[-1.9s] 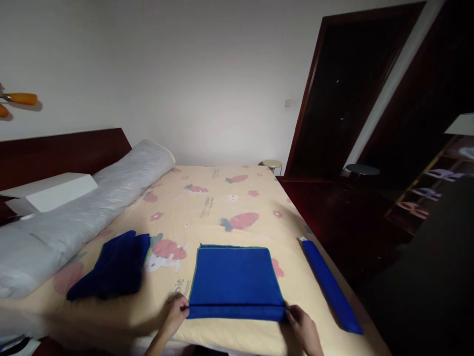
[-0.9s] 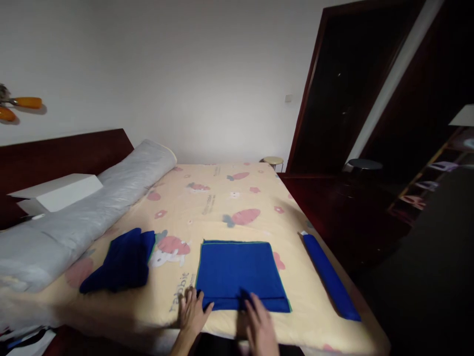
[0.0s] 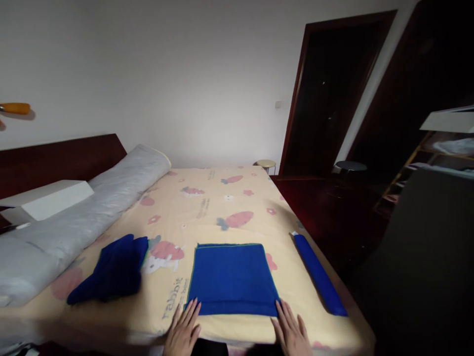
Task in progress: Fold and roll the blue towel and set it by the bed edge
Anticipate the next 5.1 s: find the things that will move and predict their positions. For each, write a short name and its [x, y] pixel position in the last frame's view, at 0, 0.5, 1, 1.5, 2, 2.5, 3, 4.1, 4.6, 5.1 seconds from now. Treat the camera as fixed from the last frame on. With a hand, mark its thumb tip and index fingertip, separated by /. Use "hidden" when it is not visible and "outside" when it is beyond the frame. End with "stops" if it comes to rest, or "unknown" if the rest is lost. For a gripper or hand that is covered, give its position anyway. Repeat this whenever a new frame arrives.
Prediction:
left hand: [197, 325]/[201, 306] [230, 328]/[234, 306] [215, 324]/[220, 305] [186, 318]/[198, 306] [182, 311]/[191, 313] [182, 321]/[190, 318] unknown
right hand: [272, 326]/[272, 304] [266, 318]/[275, 299] [247, 326]/[246, 305] [279, 317]/[273, 306] [284, 312]/[274, 309] [291, 323]/[283, 318] [284, 303]/[281, 299] [275, 325]/[267, 306] [257, 310]/[254, 294] [253, 302]/[251, 287]

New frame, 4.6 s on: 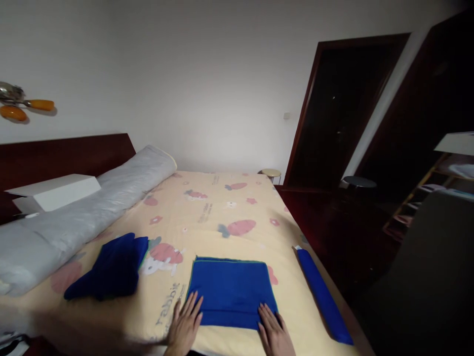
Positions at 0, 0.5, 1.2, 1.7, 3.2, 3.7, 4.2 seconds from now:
left hand: [201, 312]/[206, 295] [199, 312]/[205, 296] [202, 295]/[209, 278] [198, 283]/[202, 269] [188, 320]/[201, 309] unknown
right hand: [254, 325]/[252, 307] [251, 316]/[250, 299] [242, 304]/[239, 290] [259, 288]/[261, 275] unknown

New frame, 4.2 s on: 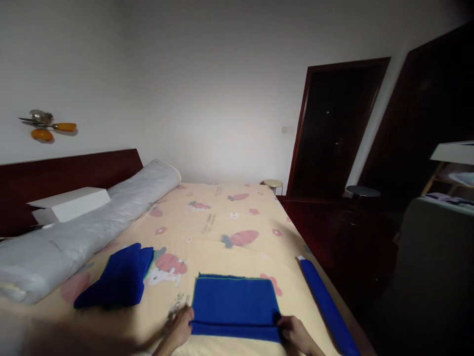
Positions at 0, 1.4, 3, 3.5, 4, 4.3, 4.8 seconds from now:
left hand: [182, 329]/[192, 320] [216, 323]/[220, 302] [203, 320]/[209, 305] unknown
right hand: [288, 333]/[277, 327] [263, 323]/[259, 311] [269, 328]/[264, 308] unknown

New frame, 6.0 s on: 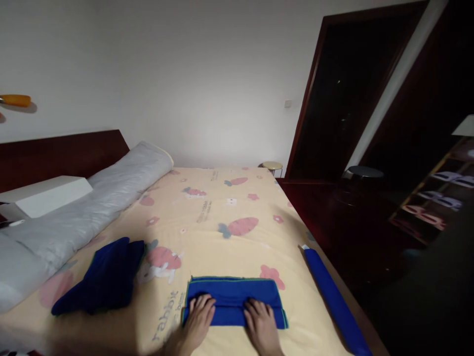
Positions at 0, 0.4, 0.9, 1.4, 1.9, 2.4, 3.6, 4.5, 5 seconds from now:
blue towel with green trim: [234, 302] [234, 301] [235, 303] [234, 303] [234, 300] [235, 315] [234, 312] [232, 302] [231, 299]
left hand: [210, 311]/[215, 301] [225, 318]/[231, 301] [222, 313]/[228, 295] [185, 320]/[192, 299] [191, 324]/[203, 307] [190, 318]/[197, 314] [210, 332]/[219, 312] [193, 301]/[201, 289] [211, 309]/[215, 288]
right hand: [247, 316]/[245, 305] [238, 318]/[234, 302] [237, 319]/[233, 300] [280, 326]/[276, 304] [274, 321]/[268, 309] unknown

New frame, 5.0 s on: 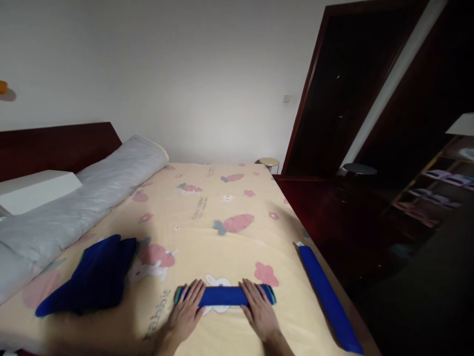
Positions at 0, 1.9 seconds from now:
blue towel with green trim: [224, 296] outside
right hand: [244, 306]/[241, 284] [297, 328]/[281, 311]

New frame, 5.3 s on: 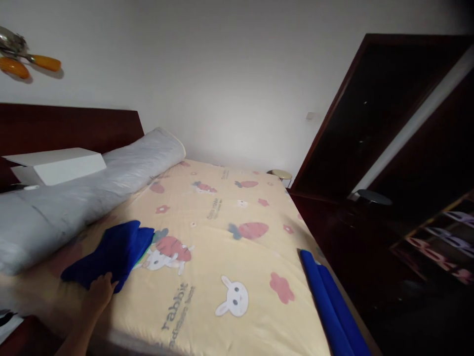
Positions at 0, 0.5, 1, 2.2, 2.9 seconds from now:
blue towel with green trim: [108, 256] [136, 267] [243, 310] hidden hidden

